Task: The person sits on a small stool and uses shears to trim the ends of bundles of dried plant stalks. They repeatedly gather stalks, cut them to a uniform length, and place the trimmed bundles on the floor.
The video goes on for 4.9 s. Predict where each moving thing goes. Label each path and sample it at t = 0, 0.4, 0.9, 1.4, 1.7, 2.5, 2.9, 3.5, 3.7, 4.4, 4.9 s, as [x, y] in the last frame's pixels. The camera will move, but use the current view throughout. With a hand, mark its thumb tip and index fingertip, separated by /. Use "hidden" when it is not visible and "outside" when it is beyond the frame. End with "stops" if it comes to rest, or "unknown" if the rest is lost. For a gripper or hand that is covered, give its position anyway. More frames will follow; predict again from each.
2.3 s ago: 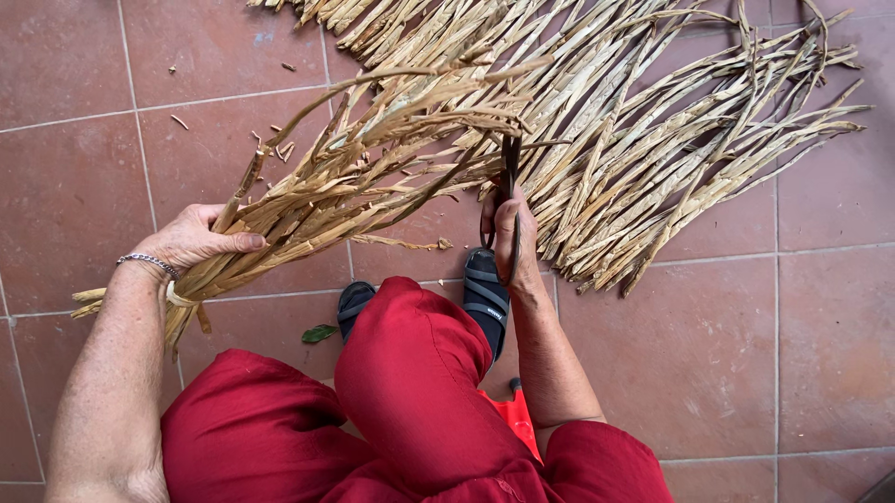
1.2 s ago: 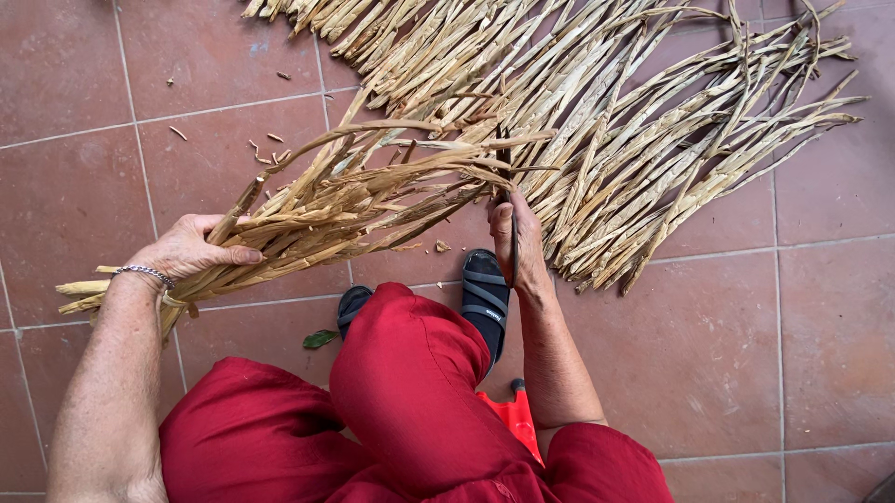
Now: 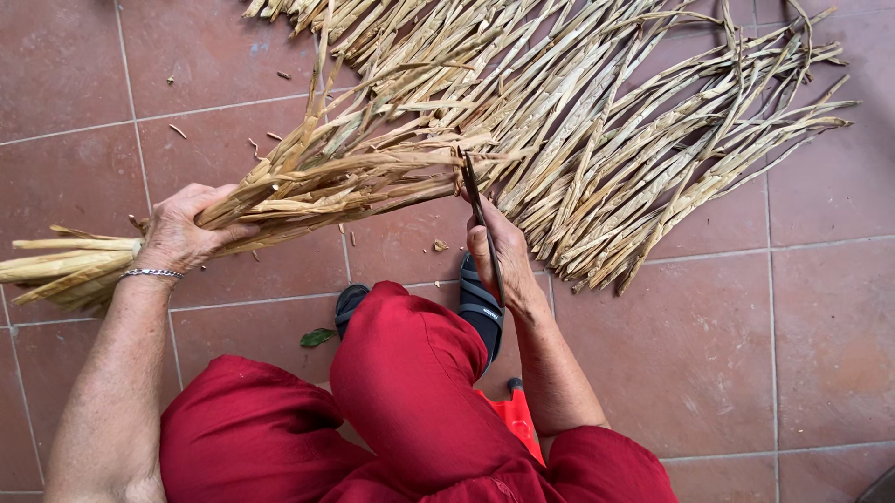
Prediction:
tied bundle of dried stalks: [252, 207] [230, 206] [212, 201] [210, 203] [210, 203] [214, 205] [217, 208] [215, 208] [212, 208] [202, 203] [213, 199]
black metal shears: [480, 217] [502, 211] [475, 208] [464, 214] [463, 214] [494, 197] [490, 189] [505, 196] [503, 190] [471, 204] [452, 204]
left hand: [253, 234]/[242, 188] [244, 223]/[234, 177] [234, 206]/[225, 174] [242, 212]/[227, 175] [238, 209]/[227, 176] [236, 216]/[225, 182] [246, 221]/[233, 184] [228, 215]/[223, 183] [230, 217]/[226, 185] [228, 210]/[224, 180] [238, 215]/[243, 177]
right hand: [473, 227]/[469, 189] [502, 219]/[482, 198] [455, 219]/[473, 177] [448, 216]/[452, 194] [443, 225]/[459, 188] [514, 185]/[468, 183] [508, 175]/[464, 187] [509, 189]/[487, 172] [508, 184]/[483, 182] [452, 221]/[470, 172] [431, 213]/[446, 179]

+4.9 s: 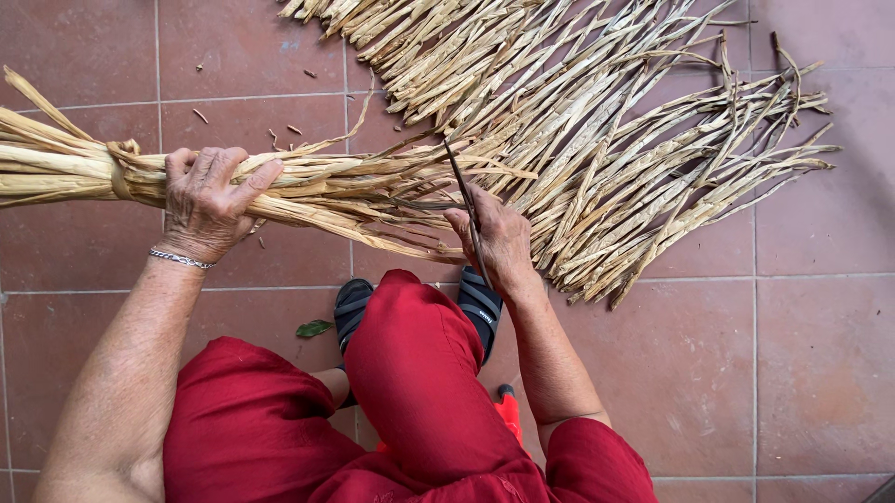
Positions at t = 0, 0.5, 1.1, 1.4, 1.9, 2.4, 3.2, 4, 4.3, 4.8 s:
tied bundle of dried stalks: [245, 182] [245, 184] [241, 183] [233, 184] [226, 182] [231, 193] [226, 190] [185, 159] [193, 163] [214, 164]
black metal shears: [468, 207] [529, 168] [523, 174] [525, 175] [527, 174] [527, 175] [522, 173] [544, 182] [460, 187] [443, 152]
left hand: [264, 200]/[276, 164] [258, 203]/[278, 172] [255, 194]/[273, 168] [248, 190]/[269, 169] [240, 190]/[264, 170] [240, 201]/[262, 177] [238, 198]/[259, 179] [186, 183]/[181, 161] [184, 194]/[188, 167] [207, 208]/[211, 174]
right hand: [449, 213]/[465, 183] [520, 165]/[517, 145] [516, 162]/[503, 169] [517, 168]/[510, 151] [523, 164]/[508, 165] [524, 171]/[509, 154] [508, 162]/[511, 172] [564, 167]/[522, 164] [470, 176]/[442, 171] [452, 135]/[420, 153]

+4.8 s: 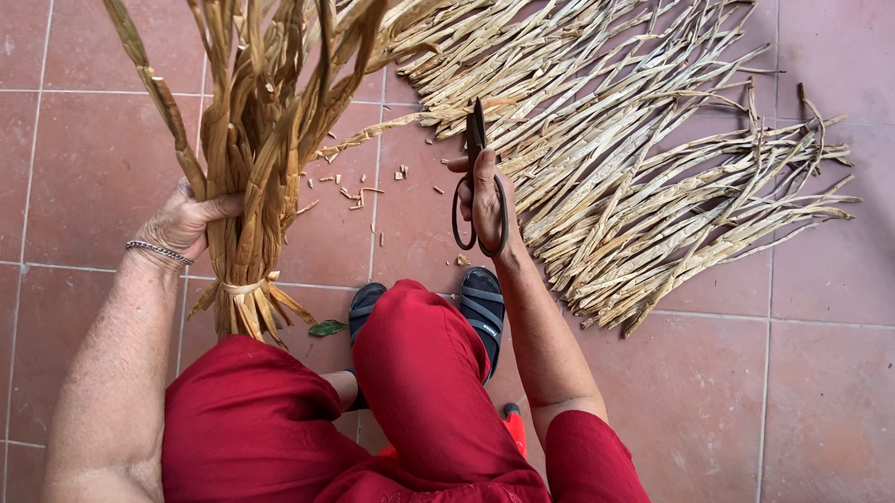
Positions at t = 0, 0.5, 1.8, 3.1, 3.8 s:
tied bundle of dried stalks: [255, 161] [278, 152] [315, 123] [409, 149] [397, 148]
black metal shears: [478, 170] [483, 187] [448, 270] stops
left hand: [242, 202]/[250, 170] [261, 196]/[268, 180] [328, 153]/[319, 134] [415, 208]/[416, 166] [424, 203]/[413, 154]
right hand: [489, 155]/[452, 169] [487, 172]/[464, 179] [438, 277]/[441, 263] [435, 169]/[433, 171] [409, 177]/[419, 178]

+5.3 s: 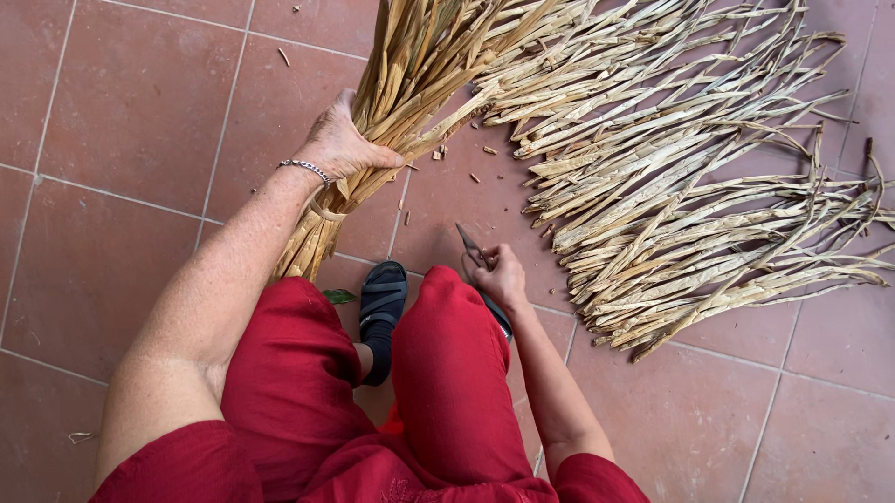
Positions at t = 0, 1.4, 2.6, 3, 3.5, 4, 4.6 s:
tied bundle of dried stalks: [385, 119] [352, 84] [880, 429] [801, 449] outside [811, 463] [823, 449]
black metal shears: [478, 256] [472, 273] [473, 306] stops
left hand: [396, 165]/[367, 100] [383, 99]/[365, 63] [504, 228]/[497, 175] [485, 226]/[481, 179] [483, 224]/[483, 184] [474, 219]/[473, 177] [467, 220]/[462, 179]
right hand: [473, 266]/[485, 245] [461, 281]/[470, 260] [709, 423]/[770, 459] [679, 438]/[713, 459] outside [700, 467]/[752, 502] [615, 286]/[696, 332]

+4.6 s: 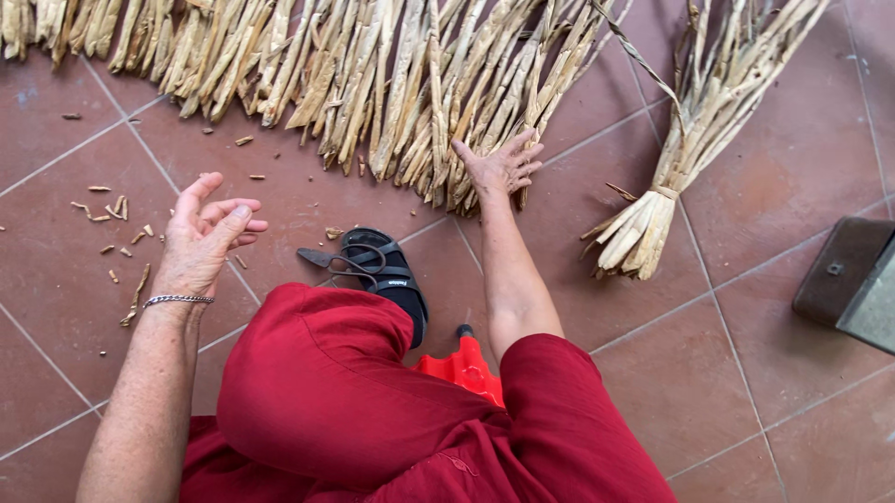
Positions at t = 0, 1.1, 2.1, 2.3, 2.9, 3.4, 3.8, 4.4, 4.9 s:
untied bunch of dried stalks: [524, 105] [510, 87] [536, 76] [530, 65] [477, 85] [443, 116] [446, 133] [365, 138] [268, 137]
left hand: [243, 211]/[215, 176] [240, 209]/[213, 179] [236, 208]/[210, 178] [239, 208]/[216, 178] [376, 206]/[359, 155] [390, 240]/[364, 180] [350, 235]/[364, 191] [229, 269]/[240, 202] [282, 247]/[198, 142]
right hand: [448, 139]/[541, 117] [426, 120]/[526, 106] [485, 155]/[562, 123] [485, 145]/[551, 118] [413, 170]/[413, 154] [380, 199]/[361, 178] [471, 151]/[441, 122] [368, 136]/[348, 92] [231, 183]/[204, 138]

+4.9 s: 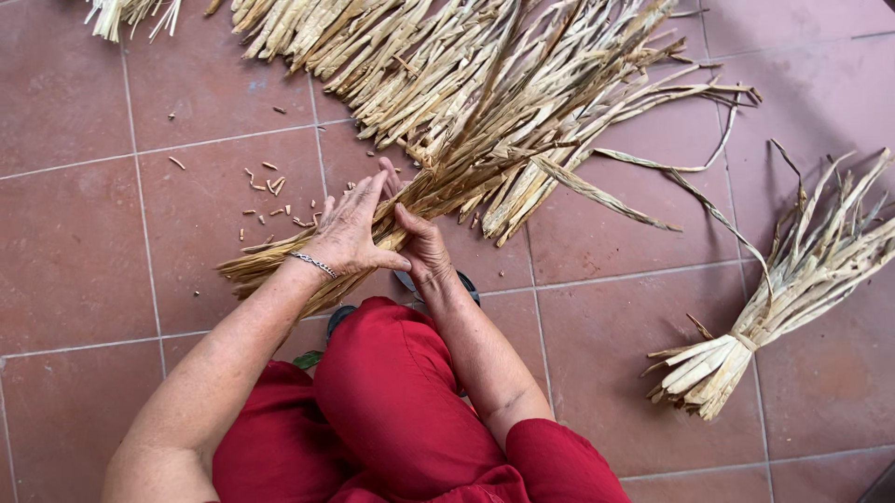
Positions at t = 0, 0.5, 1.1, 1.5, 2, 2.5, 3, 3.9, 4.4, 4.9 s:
black metal shears: [408, 281] [413, 281] [417, 280] [420, 279] [447, 232] [423, 215] [424, 216] [438, 236] [412, 213] [445, 206]
untied bunch of dried stalks: [441, 189] [389, 183] [281, 161] [274, 167] [293, 190] [307, 196] [302, 197] [298, 200] [319, 207] [320, 200]
left hand: [406, 273]/[382, 173] [355, 241]/[347, 218] [284, 204]/[264, 189] [269, 208]/[253, 190] [289, 224]/[275, 206] [293, 239]/[287, 217] [289, 238]/[281, 217] stops
right hand: [400, 212]/[390, 172] [361, 234]/[346, 206] [406, 295]/[412, 274] [415, 286]/[422, 269] [435, 245]/[453, 211] [404, 234]/[426, 191] [405, 238]/[428, 193] [424, 244]/[436, 213] [398, 231]/[417, 187] [422, 217]/[441, 183]

